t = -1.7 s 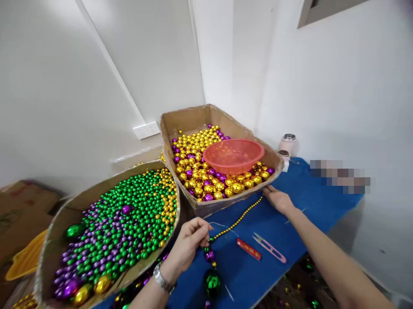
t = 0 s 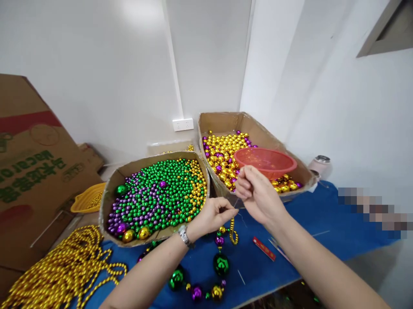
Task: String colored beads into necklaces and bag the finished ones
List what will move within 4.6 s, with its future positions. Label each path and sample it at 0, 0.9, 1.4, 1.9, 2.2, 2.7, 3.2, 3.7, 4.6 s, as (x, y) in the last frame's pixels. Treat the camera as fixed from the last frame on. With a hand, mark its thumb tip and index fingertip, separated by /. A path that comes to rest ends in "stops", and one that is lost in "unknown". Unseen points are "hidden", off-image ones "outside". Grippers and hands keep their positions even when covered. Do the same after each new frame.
green, purple and gold bead necklace: (206, 270) (188, 247) (188, 278) (200, 269) (195, 261) (196, 260) (197, 262) (197, 262) (191, 257)
left hand: (238, 210)/(235, 217) (228, 134)/(224, 149) (239, 224)/(231, 231) (230, 221)/(224, 228) (219, 212)/(217, 221) (219, 221)/(225, 220) (212, 225)/(228, 224) (216, 221)/(220, 220) (196, 220)/(196, 230)

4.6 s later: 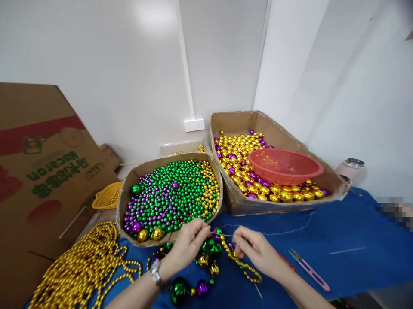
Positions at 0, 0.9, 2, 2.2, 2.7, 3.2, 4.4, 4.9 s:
green, purple and gold bead necklace: (205, 264) (209, 267) (194, 185) (200, 208) (218, 245) (202, 179) (244, 300) (232, 272)
left hand: (210, 226)/(210, 236) (221, 212)/(222, 224) unknown
right hand: (232, 235)/(236, 246) (237, 221)/(232, 219) unknown

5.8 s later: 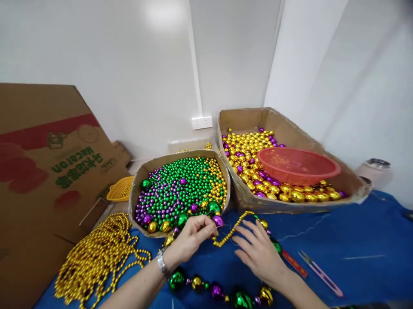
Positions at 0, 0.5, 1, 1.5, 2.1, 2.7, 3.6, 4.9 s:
green, purple and gold bead necklace: (216, 249) (211, 256) (215, 259) (230, 273) (220, 263) (221, 262) (223, 263) (225, 265)
left hand: (215, 223)/(215, 232) (209, 272)/(206, 285) (235, 257)/(230, 266) (232, 238)/(230, 247) (238, 261)/(243, 270) (226, 233)/(225, 245) (228, 241)/(231, 244) (214, 216)/(214, 225)
right hand: (237, 250)/(232, 242) (222, 276)/(220, 284) (245, 250)/(240, 246) (261, 241)/(257, 236) (237, 245)/(236, 250) (245, 234)/(244, 241) (236, 234)/(233, 236) (261, 228)/(259, 237)

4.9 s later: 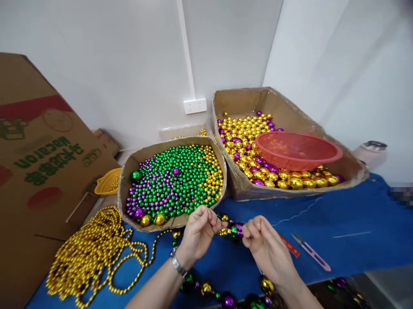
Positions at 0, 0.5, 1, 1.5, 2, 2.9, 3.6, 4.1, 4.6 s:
green, purple and gold bead necklace: (223, 262) (222, 266) (228, 265) (228, 263) (222, 272) (225, 263) (224, 273) stops
left hand: (209, 211)/(210, 220) (209, 217)/(210, 226) (233, 231)/(231, 236) (228, 224)/(228, 228) (234, 235)/(237, 238) (227, 227)/(229, 229) (230, 233)/(233, 236) stops
right hand: (260, 221)/(258, 230) (250, 231)/(250, 245) (231, 215)/(225, 215) (236, 233)/(231, 236) (228, 233)/(225, 226) (239, 238)/(231, 232) (235, 230)/(229, 232) (233, 239)/(238, 246) (236, 237)/(236, 238)

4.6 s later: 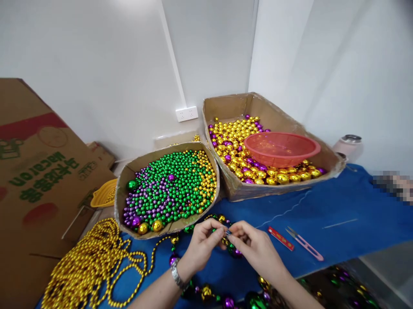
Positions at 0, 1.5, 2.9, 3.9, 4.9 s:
green, purple and gold bead necklace: (221, 266) (223, 267) (225, 253) (222, 255) (221, 257)
pink thread snips: (306, 244) (306, 244) (301, 237) (255, 233) (297, 232)
red lighter: (281, 239) (281, 239) (281, 239) (281, 239) (244, 231)
left hand: (224, 229)/(225, 232) (220, 227)/(218, 235) (232, 233)/(232, 224) (233, 239)/(234, 222) (233, 242)/(233, 216)
right hand: (229, 234)/(230, 235) (241, 239)/(240, 237) (306, 239)/(300, 236) (253, 230)/(246, 229) (242, 233)/(241, 235)

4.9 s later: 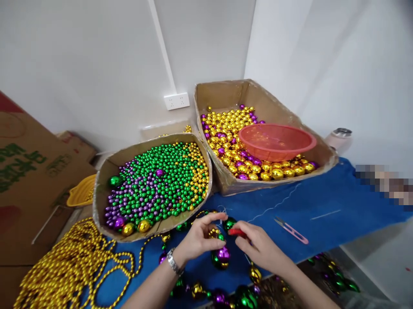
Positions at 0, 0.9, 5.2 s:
red lighter: (237, 233) (233, 231) outside
right hand: (235, 234)/(234, 235) (225, 228)/(228, 234) (249, 270)/(234, 224)

